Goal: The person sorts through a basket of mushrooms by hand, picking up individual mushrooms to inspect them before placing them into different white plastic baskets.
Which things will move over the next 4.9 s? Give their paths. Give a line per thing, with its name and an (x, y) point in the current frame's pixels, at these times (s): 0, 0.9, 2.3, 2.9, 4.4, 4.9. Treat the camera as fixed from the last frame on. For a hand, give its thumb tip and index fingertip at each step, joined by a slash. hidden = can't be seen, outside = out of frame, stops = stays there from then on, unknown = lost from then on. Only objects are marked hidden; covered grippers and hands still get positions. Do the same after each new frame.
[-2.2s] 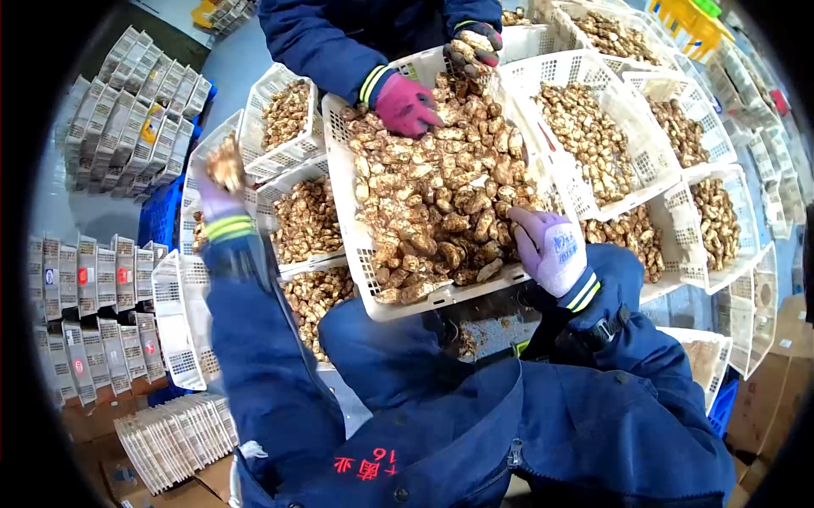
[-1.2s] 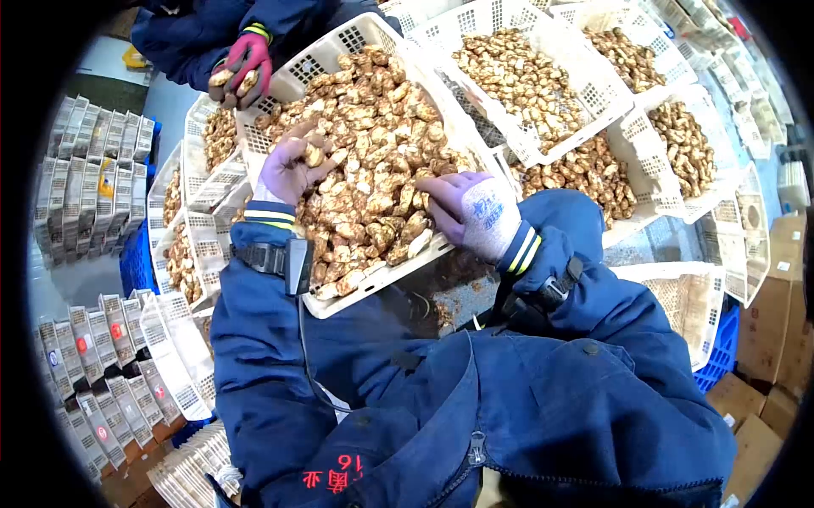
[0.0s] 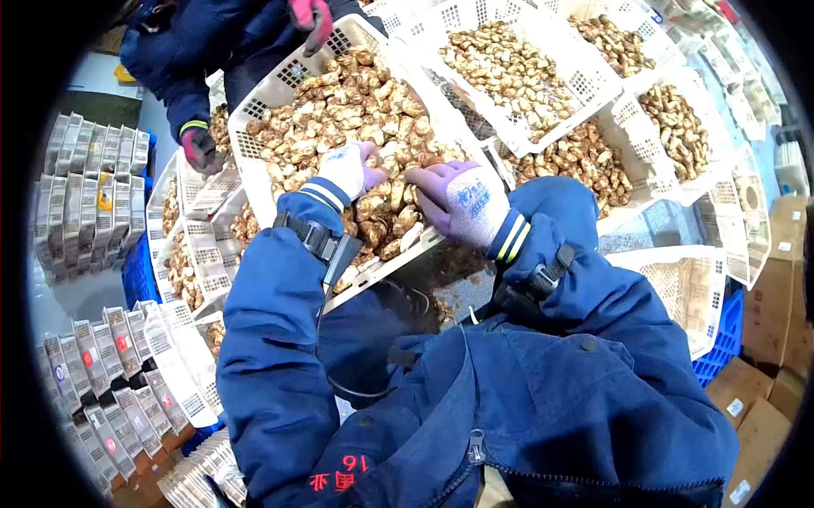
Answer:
handful of brown mushrooms: hidden (362, 169) (361, 194) (298, 250) (290, 229) (296, 235)
left hand: (388, 176)/(375, 166) (364, 157)/(374, 142) (360, 186)/(364, 179) (291, 223)/(303, 207) (277, 198)/(301, 167) (283, 204)/(302, 187)

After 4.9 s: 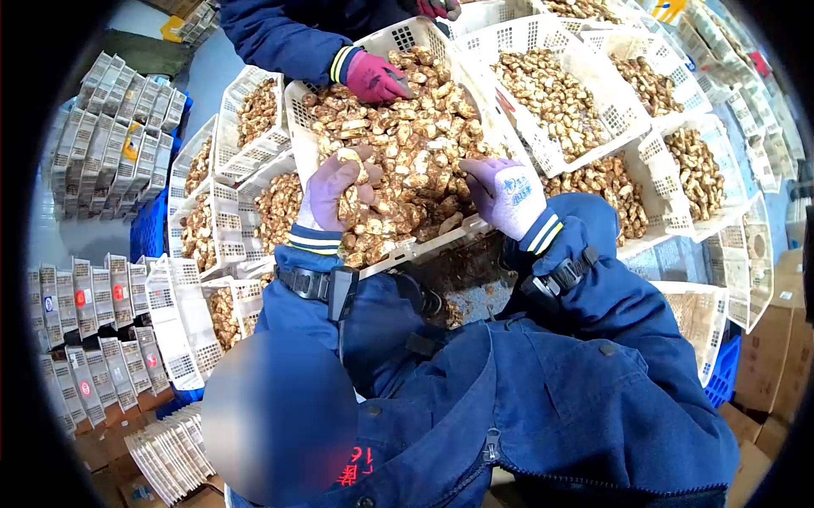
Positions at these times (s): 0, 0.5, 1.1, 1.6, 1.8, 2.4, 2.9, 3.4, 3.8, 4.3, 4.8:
handful of brown mushrooms: (348, 196) (354, 187) (361, 177) (371, 194) (416, 212) (417, 189) (414, 189) (419, 222) (334, 249) hidden hidden
left hand: (346, 162)/(363, 154) (371, 161)/(371, 148) (369, 153)/(376, 134) (369, 173)/(387, 162) (409, 195)/(419, 187) (429, 196)/(431, 185) (421, 194)/(418, 179) (420, 190)/(435, 196) (310, 218)/(329, 209) (351, 196)/(349, 172) (324, 188)/(357, 172)
right hand: (480, 184)/(467, 167) (477, 181)/(467, 164) (474, 183)/(471, 170) (480, 186)/(470, 162) (451, 202)/(431, 165) (434, 186)/(423, 179) (435, 169)/(431, 148) (443, 176)/(424, 137) (473, 159)/(467, 147) (476, 175)/(465, 158) (470, 168)/(462, 155)

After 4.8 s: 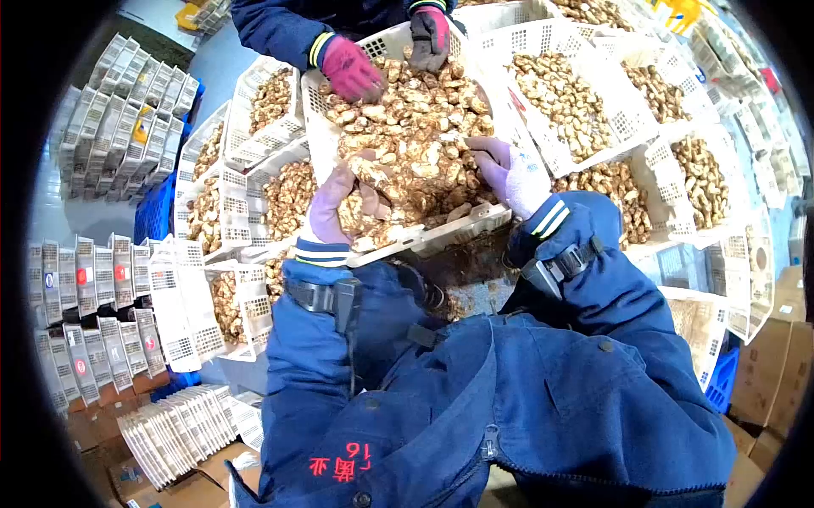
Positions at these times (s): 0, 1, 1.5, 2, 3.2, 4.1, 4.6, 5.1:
handful of brown mushrooms: hidden hidden hidden (340, 194) (358, 203) (206, 125) hidden hidden
left hand: (339, 167)/(372, 154) (274, 240)/(256, 225) (372, 198)/(367, 194) (329, 196)/(336, 167) (357, 191)/(374, 181) (180, 135)/(197, 134) (390, 157)/(393, 146) (409, 163)/(415, 154)
right hand: (481, 159)/(474, 146) (475, 160)/(471, 150) (475, 161)/(469, 149) (475, 163)/(469, 150) (473, 164)/(466, 149) (470, 164)/(466, 154) (505, 141)/(498, 129) (515, 139)/(510, 121)

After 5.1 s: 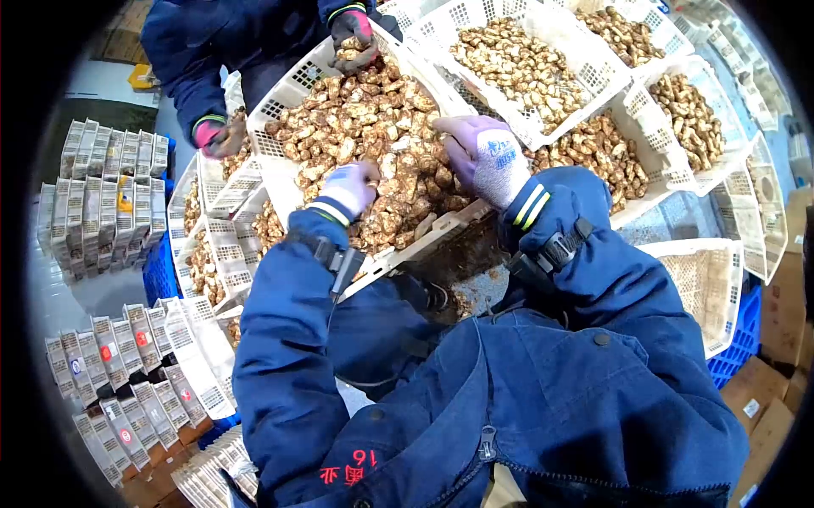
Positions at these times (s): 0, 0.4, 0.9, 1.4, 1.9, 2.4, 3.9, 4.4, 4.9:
handful of brown mushrooms: hidden hidden (319, 155) hidden hidden hidden (335, 208) (251, 276) hidden
left hand: (366, 185)/(370, 173) (387, 158)/(373, 153) (318, 136)/(343, 138) (394, 155)/(406, 136) (392, 155)/(395, 136) (359, 138)/(356, 116) (331, 203)/(343, 183) (228, 266)/(231, 247) (282, 166)/(285, 155)

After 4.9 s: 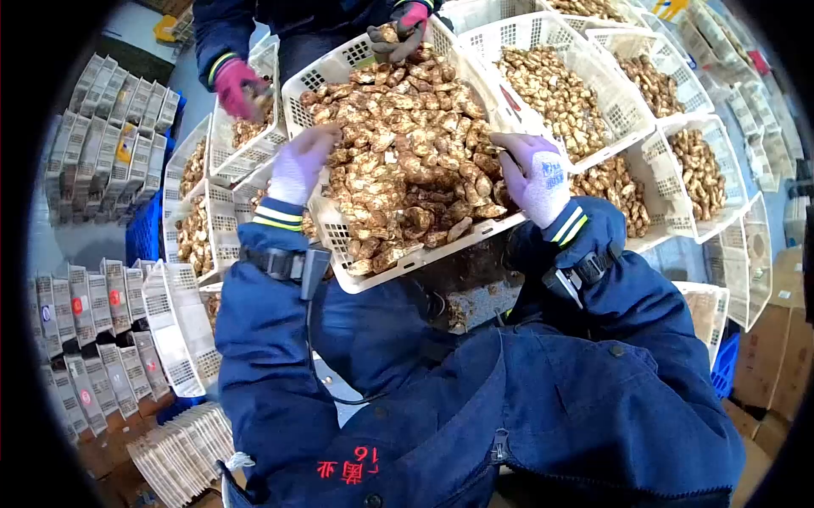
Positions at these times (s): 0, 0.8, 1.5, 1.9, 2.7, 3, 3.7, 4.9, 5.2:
white-stemmed mushroom: hidden (413, 158) (476, 141) (510, 134) (511, 148) (514, 150) (491, 149) (474, 155) (462, 164)
thick brown-capped mushroom: hidden hidden hidden hidden hidden hidden (395, 209) (200, 102) hidden
left hand: (326, 137)/(329, 127) (412, 161)/(422, 144) (442, 215)/(448, 202) (385, 127)/(377, 112) (405, 145)/(410, 131) (398, 158)/(401, 137) (363, 184)/(390, 169) (234, 136)/(241, 139) (415, 191)/(436, 179)
right hand: (506, 154)/(499, 139) (516, 156)/(505, 138) (454, 233)/(431, 195) (526, 141)/(501, 120) (525, 160)/(497, 119) (526, 164)/(499, 140) (506, 150)/(487, 128) (489, 163)/(476, 142) (472, 181)/(468, 146)

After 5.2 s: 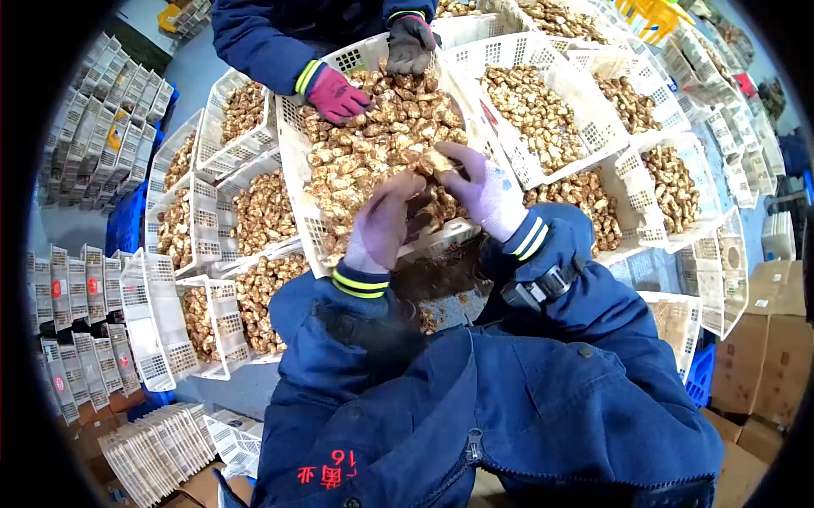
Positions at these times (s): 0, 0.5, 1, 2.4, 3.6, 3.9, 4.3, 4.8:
white-stemmed mushroom: (436, 163) (377, 178) hidden hidden hidden hidden hidden hidden
left hand: (392, 185)/(412, 176) (368, 188)/(383, 165) (341, 180)/(354, 164) (316, 169)/(316, 152) (270, 192)/(279, 188) (239, 135)/(245, 137) (403, 156)/(413, 140) (412, 159)/(402, 153)
right hand: (445, 177)/(443, 147) (470, 168)/(458, 152) (467, 174)/(457, 161) (482, 159)/(472, 144) (475, 165)/(466, 151) (475, 164)/(467, 150) (485, 174)/(471, 149) (478, 168)/(469, 149)

